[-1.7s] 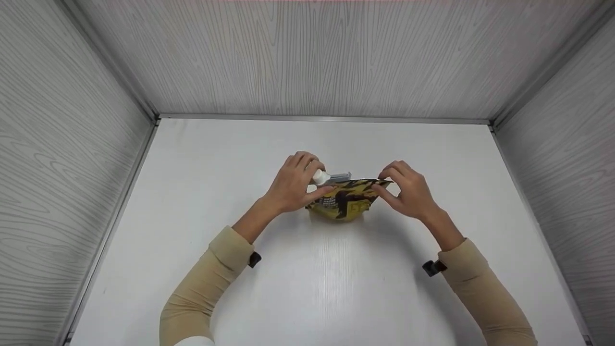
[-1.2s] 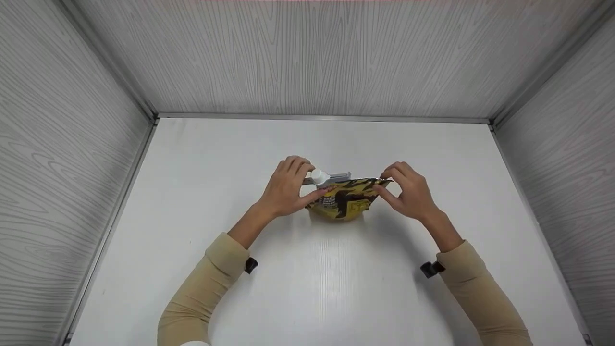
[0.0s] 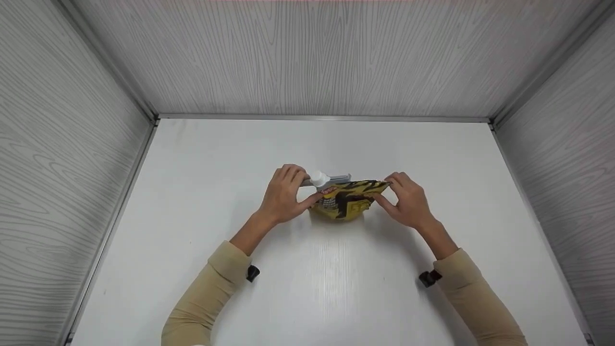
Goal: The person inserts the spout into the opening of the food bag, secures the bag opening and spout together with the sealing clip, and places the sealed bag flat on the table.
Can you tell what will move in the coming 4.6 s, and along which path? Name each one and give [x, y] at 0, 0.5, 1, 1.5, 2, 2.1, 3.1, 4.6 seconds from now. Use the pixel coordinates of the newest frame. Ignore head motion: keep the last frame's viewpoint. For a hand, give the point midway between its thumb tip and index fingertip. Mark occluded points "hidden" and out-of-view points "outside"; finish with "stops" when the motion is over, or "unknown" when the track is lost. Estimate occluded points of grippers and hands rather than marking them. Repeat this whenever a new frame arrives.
gray sealing clip with white spout: [324, 181] [323, 183] [322, 185] [321, 186] [322, 193] [321, 193] [321, 188] [320, 171]
left hand: [311, 183] [311, 184] [310, 187] [310, 189] [310, 195] [309, 197] [310, 192] [310, 180]

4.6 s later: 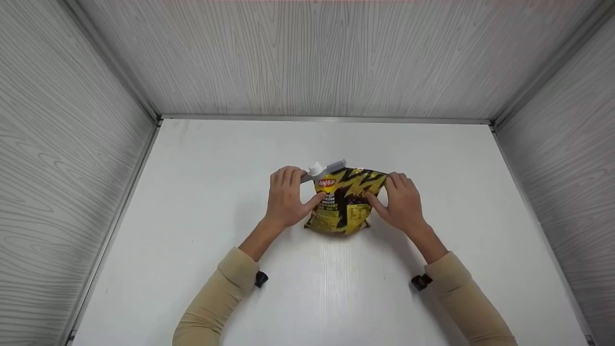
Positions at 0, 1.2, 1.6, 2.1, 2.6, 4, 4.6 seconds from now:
yellow and black chip bag: [342, 200] [342, 194] [341, 192] [340, 190] [339, 188] [337, 186] [339, 191]
gray sealing clip with white spout: [321, 172] [318, 162] [318, 160] [316, 157] [315, 155] [313, 153] [315, 163]
left hand: [312, 180] [310, 171] [310, 168] [308, 166] [308, 167] [306, 163] [306, 168]
right hand: [371, 186] [366, 179] [365, 177] [362, 178] stops

